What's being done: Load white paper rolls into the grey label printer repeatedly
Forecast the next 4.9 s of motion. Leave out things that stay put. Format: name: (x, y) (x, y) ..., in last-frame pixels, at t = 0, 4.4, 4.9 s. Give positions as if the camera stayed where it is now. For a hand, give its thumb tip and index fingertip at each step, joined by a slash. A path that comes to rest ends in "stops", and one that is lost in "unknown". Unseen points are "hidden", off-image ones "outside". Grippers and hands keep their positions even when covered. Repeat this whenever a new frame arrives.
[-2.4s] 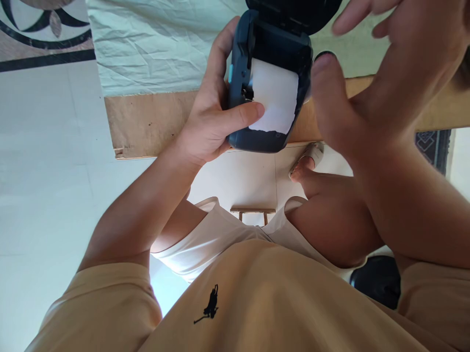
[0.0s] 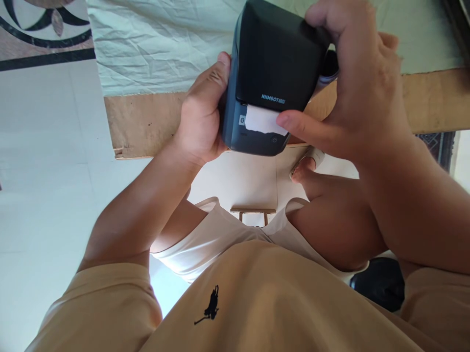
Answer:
white paper roll with wide black core: (329, 66) (326, 68) (325, 83)
right hand: (287, 117)/(308, 29) (325, 99)/(329, 46) (312, 107)/(313, 78)

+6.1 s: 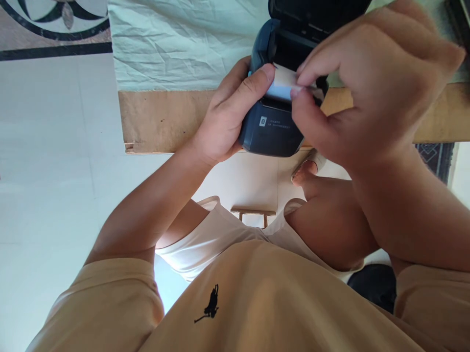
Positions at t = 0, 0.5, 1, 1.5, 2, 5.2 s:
grey label printer: (283, 83) (291, 80) (294, 86) (289, 86) (294, 70) (281, 91)
white paper roll with wide black core: (288, 85) (293, 96) (296, 120) (285, 116) (289, 113) hidden
left hand: (268, 61)/(277, 78) (286, 109)/(293, 28) (282, 105)/(304, 23) (285, 79)/(286, 68) (273, 58)/(309, 17) (267, 73)/(276, 77)
right hand: (305, 104)/(305, 86) (305, 122)/(312, 91) (363, 77)/(347, 77) (305, 109)/(320, 37) (311, 104)/(335, 24) unknown

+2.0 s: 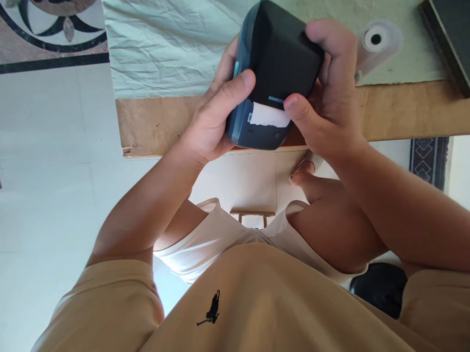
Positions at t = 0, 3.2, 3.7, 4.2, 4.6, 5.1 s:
grey label printer: (273, 76) (263, 95) (270, 93) stops
white paper roll with narrow core: (378, 44) (378, 44) (378, 44) (378, 44) (378, 44) (343, 81)
white paper roll with wide black core: (269, 116) hidden hidden hidden hidden (409, 29)
left hand: (252, 67)/(280, 30) (249, 80)/(258, 83) (252, 80)/(262, 81) stops

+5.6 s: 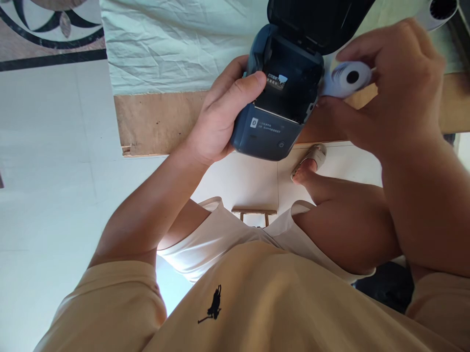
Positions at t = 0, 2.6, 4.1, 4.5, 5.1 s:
grey label printer: (281, 84) (268, 97) (279, 89) stops
white paper roll with narrow core: (347, 78) (302, 77) (281, 103) (281, 106) (278, 126)
left hand: (261, 74)/(275, 77) (259, 79)/(274, 76) (275, 116)/(278, 39) (271, 119)/(274, 41) (268, 114)/(274, 38)
right hand: (329, 109)/(338, 65) (302, 107)/(308, 62) unknown

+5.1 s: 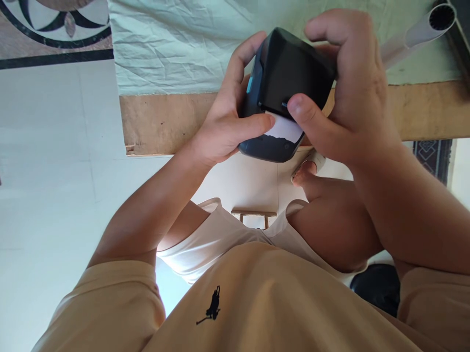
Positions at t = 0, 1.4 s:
right hand: (298, 110)/(305, 40) (290, 118)/(300, 43)

